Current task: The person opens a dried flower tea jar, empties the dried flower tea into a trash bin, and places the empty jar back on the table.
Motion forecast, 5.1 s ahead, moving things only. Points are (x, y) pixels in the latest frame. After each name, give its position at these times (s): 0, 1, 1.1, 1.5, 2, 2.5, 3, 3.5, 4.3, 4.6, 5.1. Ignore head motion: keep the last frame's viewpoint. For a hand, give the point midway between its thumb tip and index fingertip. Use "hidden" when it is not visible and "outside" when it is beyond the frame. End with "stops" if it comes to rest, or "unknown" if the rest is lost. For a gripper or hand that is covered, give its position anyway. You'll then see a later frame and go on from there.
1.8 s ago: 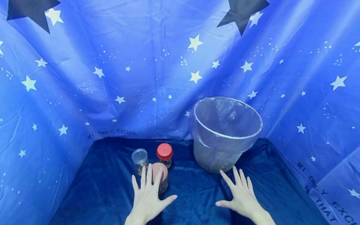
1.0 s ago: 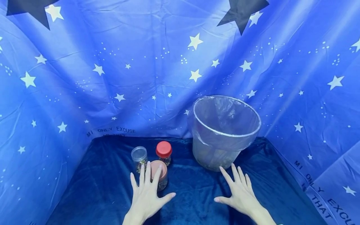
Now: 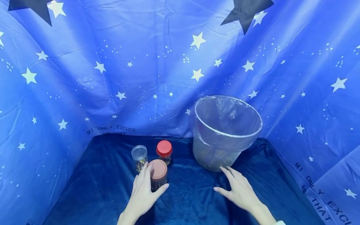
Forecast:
clear jar of dried flower tea: (159, 179) (159, 179) (159, 179) (159, 179) (159, 179) (158, 179) (163, 177) (167, 178) (173, 178) (175, 180) (179, 183)
pinkish-brown jar lid: (157, 169) (157, 169) (157, 169) (157, 169) (157, 169) (158, 170) (166, 170) (170, 171) (180, 172) (182, 173) (187, 175)
left hand: (164, 174) (152, 178) (153, 179) (156, 179) (159, 180) (161, 178) (166, 178) (169, 179) (177, 180) (179, 182) (184, 184)
right hand: (222, 177) (213, 170) (212, 170) (205, 174) (200, 173) (194, 170) (188, 167) (185, 168) (181, 171) (182, 171) (185, 171)

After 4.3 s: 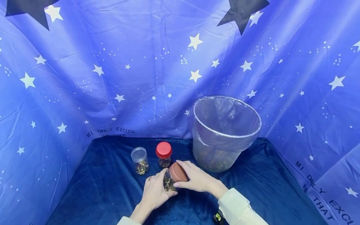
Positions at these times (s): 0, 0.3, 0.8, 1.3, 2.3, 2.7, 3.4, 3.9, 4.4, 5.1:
clear jar of dried flower tea: (172, 179) (174, 181) (178, 184) (181, 185) (182, 187) (182, 187) (181, 186) stops
pinkish-brown jar lid: (179, 173) (182, 174) (186, 176) (189, 176) (189, 176) (189, 176) (188, 177) stops
left hand: (176, 182) (179, 183) (184, 185) (186, 185) (188, 186) (188, 188) (188, 186) (186, 185) stops
right hand: (180, 172) (181, 173) (185, 172) (189, 171) (188, 172) stops

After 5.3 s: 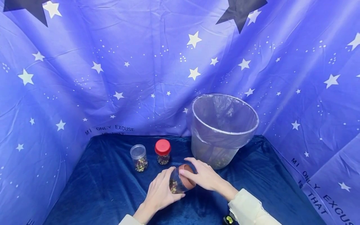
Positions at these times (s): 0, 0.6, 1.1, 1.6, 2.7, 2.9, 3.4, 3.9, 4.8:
pinkish-brown jar lid: (187, 176) (187, 176) (187, 176) (186, 177) (187, 175) (187, 174) (188, 173) (186, 172) (190, 169)
right hand: (187, 166) (185, 168) (185, 170) (184, 175) (184, 170) (187, 163) (184, 165) (183, 166) (188, 163)

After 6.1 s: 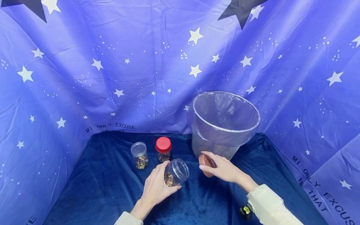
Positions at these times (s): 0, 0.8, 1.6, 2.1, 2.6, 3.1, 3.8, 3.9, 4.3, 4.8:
pinkish-brown jar lid: (207, 165) (216, 170) (219, 174) (221, 177) stops
right hand: (206, 159) (214, 165) (218, 171) (220, 174) (220, 176) (220, 175) (218, 176) stops

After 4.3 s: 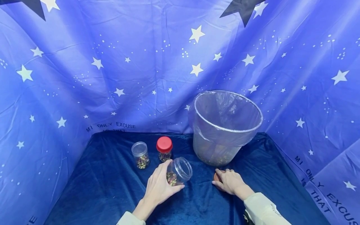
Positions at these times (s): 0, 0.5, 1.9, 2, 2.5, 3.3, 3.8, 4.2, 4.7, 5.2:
clear jar of dried flower tea: (178, 171) (178, 171) (177, 166) (177, 165) (176, 162) (172, 147) (170, 140) (171, 138) (171, 137) (172, 132)
left hand: (183, 173) (182, 172) (181, 168) (181, 167) (180, 163) (177, 148) (175, 141) (175, 140) (176, 138) (176, 134)
right hand: (220, 177) (220, 178) (219, 169) (217, 168) (215, 165) (217, 145) (218, 135) (222, 124) (235, 114) (244, 109)

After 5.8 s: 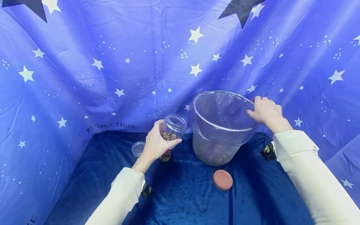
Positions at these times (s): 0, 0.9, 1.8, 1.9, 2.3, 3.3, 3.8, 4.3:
clear jar of dried flower tea: (173, 128) (172, 121) (177, 111) (177, 110) (186, 102) (194, 103) (196, 102) (202, 104)
left hand: (176, 129) (175, 122) (180, 111) (181, 110) (190, 103) (196, 101) (194, 100) (200, 98)
right hand: (258, 107) (263, 116) stops

